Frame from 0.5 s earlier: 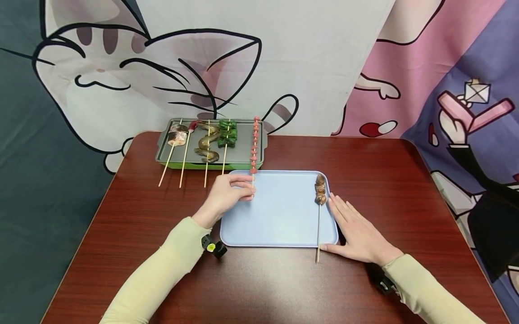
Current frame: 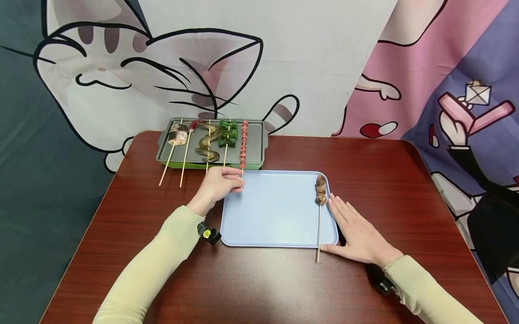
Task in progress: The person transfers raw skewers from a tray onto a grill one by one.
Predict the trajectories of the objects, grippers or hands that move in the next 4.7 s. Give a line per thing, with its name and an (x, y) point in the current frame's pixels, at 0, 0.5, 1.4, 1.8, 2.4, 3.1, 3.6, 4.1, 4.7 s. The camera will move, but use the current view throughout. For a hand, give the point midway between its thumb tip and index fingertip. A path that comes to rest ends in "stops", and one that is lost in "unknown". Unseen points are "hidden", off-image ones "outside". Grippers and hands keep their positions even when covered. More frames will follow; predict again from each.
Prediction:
left hand: (242, 178) (240, 175) (250, 165) (276, 177) (302, 206) (317, 223) (322, 228) stops

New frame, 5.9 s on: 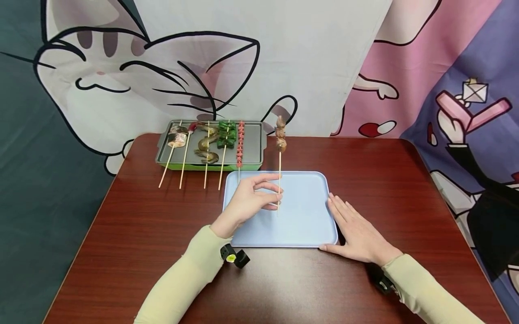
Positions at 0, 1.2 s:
brown mushroom skewer: (281, 151) (253, 142)
left hand: (282, 186) (253, 166)

